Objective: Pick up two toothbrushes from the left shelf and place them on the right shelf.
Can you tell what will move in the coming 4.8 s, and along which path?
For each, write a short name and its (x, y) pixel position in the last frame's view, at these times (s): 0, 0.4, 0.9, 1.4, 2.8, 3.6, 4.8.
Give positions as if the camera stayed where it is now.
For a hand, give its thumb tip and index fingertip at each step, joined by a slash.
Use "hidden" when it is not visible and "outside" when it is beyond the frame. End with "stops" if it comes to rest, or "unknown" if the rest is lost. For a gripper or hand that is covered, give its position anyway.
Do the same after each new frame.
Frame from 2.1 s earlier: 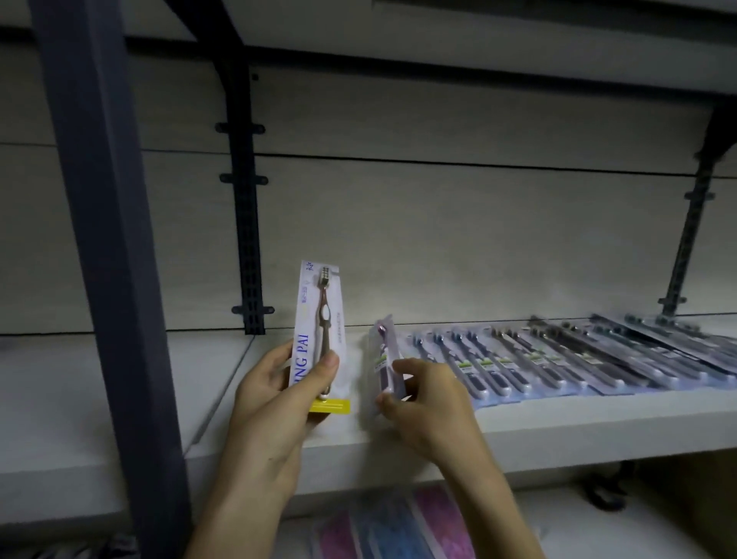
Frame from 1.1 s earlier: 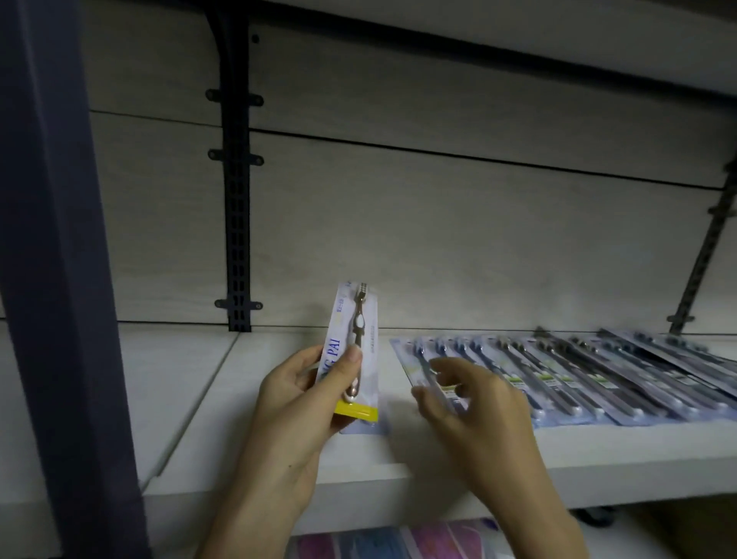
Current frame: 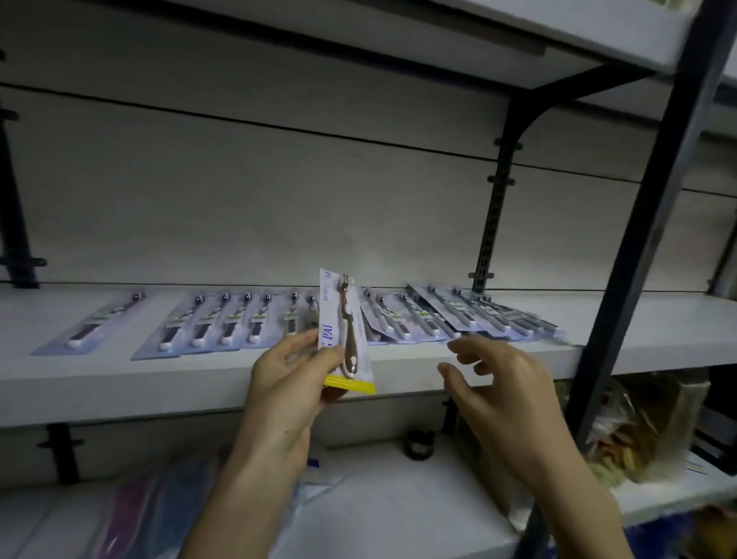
JING PAI brown toothbrush pack: (346, 330) (360, 294) (359, 272) (378, 276) (406, 292) (339, 316) hidden
left hand: (342, 349)/(338, 330) (351, 304)/(337, 286) (349, 283)/(342, 268) (358, 287)/(356, 274) (371, 325)/(362, 313) (28, 476)/(17, 447) unknown
right hand: (440, 366)/(443, 342) (440, 319)/(440, 311) (419, 283)/(420, 274) (428, 277)/(426, 267) (410, 310)/(398, 300) (117, 415)/(119, 383) outside

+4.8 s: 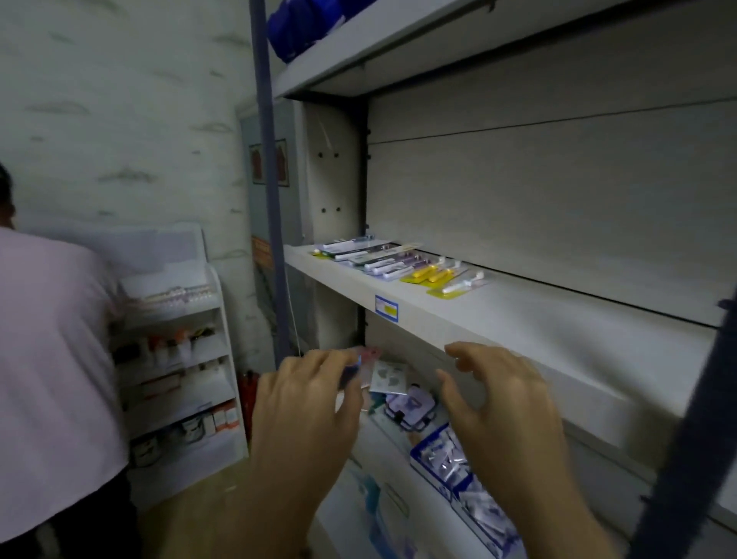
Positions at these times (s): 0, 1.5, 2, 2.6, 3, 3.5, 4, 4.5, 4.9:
dark blue toothbrush pack: (343, 243) (343, 243) (343, 243) (343, 243) (342, 245) (352, 244) (341, 234) (341, 226) (369, 252)
JING PAI brown toothbrush pack: (359, 247) (359, 247) (359, 247) (358, 248) (376, 246) (384, 253) (376, 248) (365, 248) (390, 272)
left hand: (354, 386)/(353, 370) (290, 256)/(294, 251) (316, 232)/(322, 225) (316, 231)/(322, 226) (321, 234)/(327, 229) (335, 238)/(335, 234) (319, 228)/(319, 217) (307, 238)/(308, 230) (328, 260)/(331, 251)
right hand: (439, 382)/(445, 359) (311, 245)/(319, 240) (323, 244)/(331, 236) (320, 242)/(332, 236) (342, 239)/(351, 231) (360, 242)/(365, 232) (338, 245)/(352, 239) (318, 249)/(323, 245) (332, 272)/(337, 267)

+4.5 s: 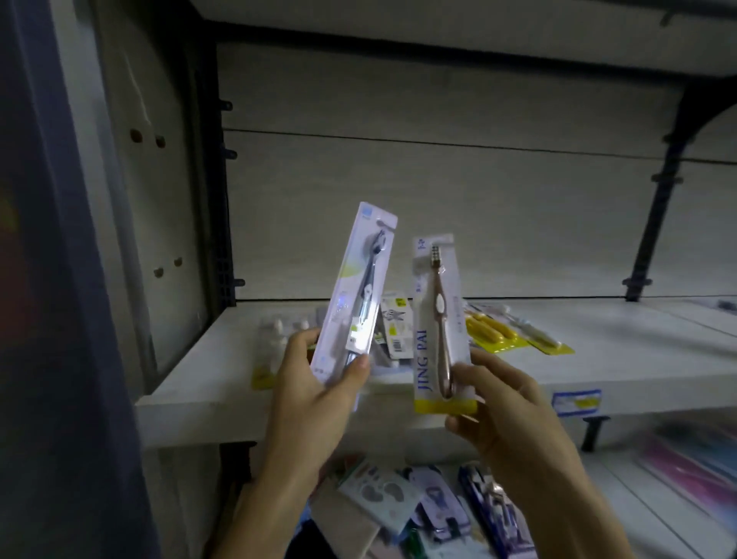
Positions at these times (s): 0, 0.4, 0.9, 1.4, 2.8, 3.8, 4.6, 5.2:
dark blue toothbrush pack: (358, 297) (491, 329) outside outside outside outside outside outside
JING PAI brown toothbrush pack: (441, 324) (600, 350) outside outside outside outside outside outside
left hand: (366, 353)/(347, 332) (510, 380)/(506, 359) outside outside outside outside outside outside
right hand: (450, 366)/(443, 353) (649, 399)/(626, 385) outside outside outside outside outside outside

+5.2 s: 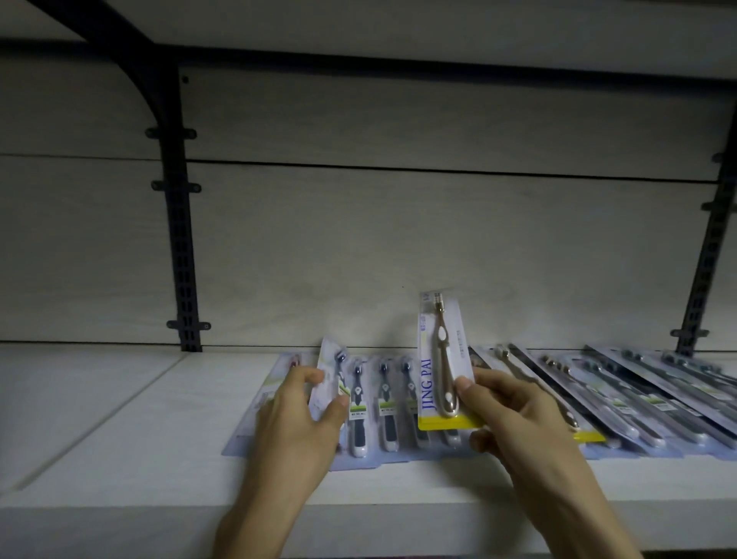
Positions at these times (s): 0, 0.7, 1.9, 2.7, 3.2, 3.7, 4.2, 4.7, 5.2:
JING PAI brown toothbrush pack: (444, 360) (475, 371) outside outside outside (54, 379) stops
left hand: (345, 391)/(329, 378) (362, 412)/(349, 384) unknown
right hand: (456, 380)/(447, 380) (513, 406)/(501, 399) unknown

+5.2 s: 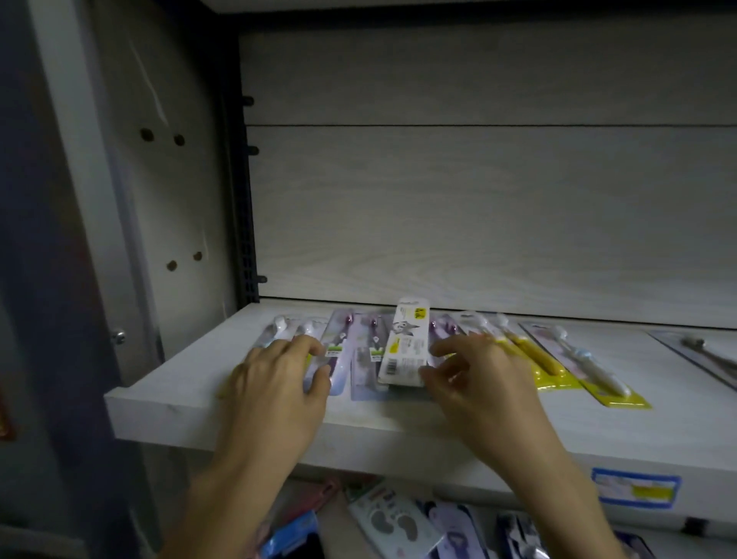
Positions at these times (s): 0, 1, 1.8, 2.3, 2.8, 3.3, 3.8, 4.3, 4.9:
purple toothbrush pack: (335, 346) (341, 325) (299, 307) (266, 307) (391, 329) outside outside outside outside
purple toothbrush pack: (370, 352) (370, 352) (359, 356) (352, 333) (500, 345) outside outside outside outside
left hand: (321, 371)/(318, 353) (340, 331)/(329, 339) (289, 324)/(280, 303) (256, 345)/(235, 315) (397, 392)/(382, 362) outside outside outside outside
right hand: (422, 363)/(423, 346) (364, 348)/(385, 336) (345, 352)/(375, 335) (336, 337)/(368, 317) (477, 370)/(511, 349) outside outside outside outside

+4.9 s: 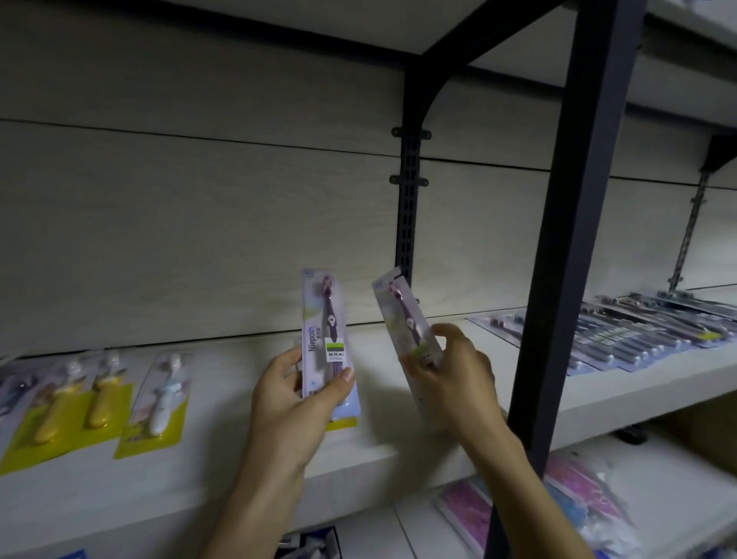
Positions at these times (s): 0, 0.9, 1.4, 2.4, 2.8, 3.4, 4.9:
purple toothbrush pack: (328, 343) (326, 356) (335, 361) (379, 363) stops
purple toothbrush pack: (411, 340) (418, 345) (413, 357) (433, 363) stops
left hand: (351, 372)/(328, 347) (358, 376)/(328, 345) (369, 380)/(356, 358) (397, 371)/(396, 349) (396, 358)/(384, 328) (213, 406)/(206, 371) outside
right hand: (405, 347)/(424, 329) (416, 346)/(427, 338) (414, 348)/(433, 342) (426, 347)/(433, 340) (422, 344)/(430, 331) (314, 350)/(319, 320) outside

